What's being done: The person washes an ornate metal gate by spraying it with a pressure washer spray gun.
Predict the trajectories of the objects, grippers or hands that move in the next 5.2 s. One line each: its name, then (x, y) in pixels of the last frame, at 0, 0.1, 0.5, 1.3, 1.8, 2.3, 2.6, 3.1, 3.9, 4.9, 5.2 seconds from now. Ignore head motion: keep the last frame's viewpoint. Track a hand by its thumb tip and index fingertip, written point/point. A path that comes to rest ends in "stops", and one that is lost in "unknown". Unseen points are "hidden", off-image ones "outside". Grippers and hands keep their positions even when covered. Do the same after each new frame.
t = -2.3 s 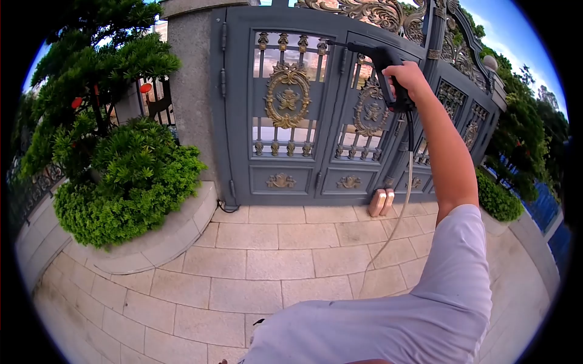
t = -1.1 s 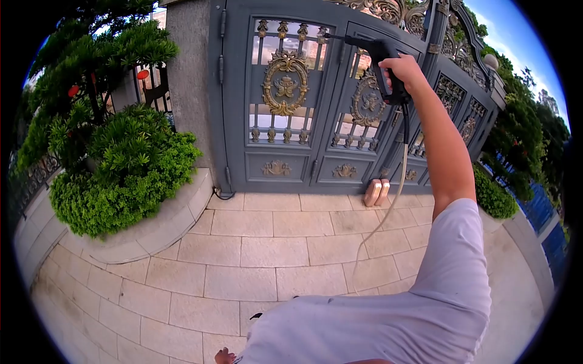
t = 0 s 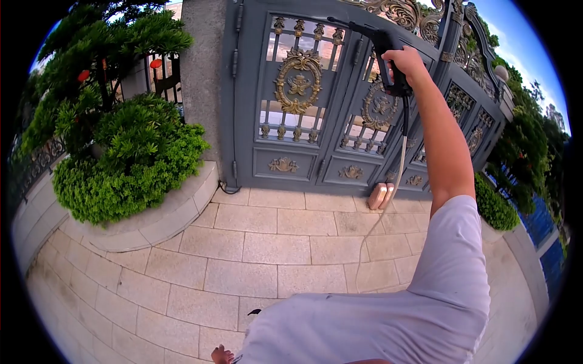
black pressure washer spray gun: (384, 44) (382, 48) (386, 41) (369, 38) (359, 38) (348, 50) (342, 29) (342, 53) (327, 144) (319, 142) (284, 153)
left hand: (221, 341)/(222, 344) (221, 340)/(222, 344) (220, 340)/(221, 343) (220, 345)/(222, 348) (221, 349)/(223, 351) (220, 350)/(222, 352) (221, 351)/(222, 353) (225, 355)/(227, 357) (336, 148)/(313, 146) (328, 152)/(322, 151) (293, 165)/(287, 163)
right hand: (383, 56)/(389, 56) (382, 59)/(387, 59) (386, 54)/(391, 55) (370, 50)/(375, 51) (360, 50)/(367, 50) (351, 59)/(356, 61) (341, 43)/(347, 44) (339, 68)/(344, 71) (323, 163)/(333, 159) (323, 184)/(335, 155) (337, 258)/(341, 248)

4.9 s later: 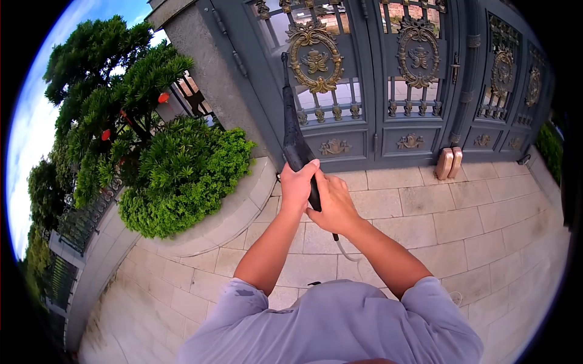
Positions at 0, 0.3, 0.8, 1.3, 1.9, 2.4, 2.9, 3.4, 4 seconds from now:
black pressure washer spray gun: (298, 153) (265, 174) (235, 162) (217, 121) (260, 92) (270, 97) (282, 84) (276, 103) (259, 70)
left hand: (315, 161)/(310, 161) (278, 186)/(273, 183) (245, 178)/(241, 172) (226, 144)/(222, 147) (255, 116)/(249, 127) (265, 121)/(265, 128) (279, 106)/(277, 115) (275, 122)/(274, 129) (262, 93)/(259, 100)
right hand: (313, 207)/(318, 169) (358, 277)/(365, 265) (367, 343)/(373, 334) outside/(395, 362) outside outside outside outside outside

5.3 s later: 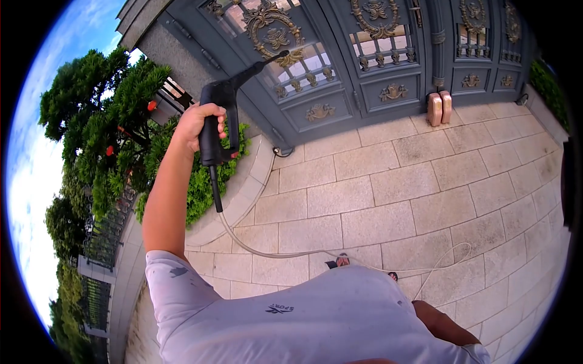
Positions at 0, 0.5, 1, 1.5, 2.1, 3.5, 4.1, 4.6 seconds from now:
black pressure washer spray gun: (219, 95) (213, 98) (197, 94) (192, 102) (207, 110) (237, 121) (240, 124) (242, 127)
left hand: (221, 109)/(221, 110) (217, 111)/(217, 113) (202, 108)/(201, 109) (198, 115)/(198, 116) (211, 122)/(211, 123) (242, 134)/(240, 133) (246, 137)/(243, 136) (250, 140)/(246, 139)

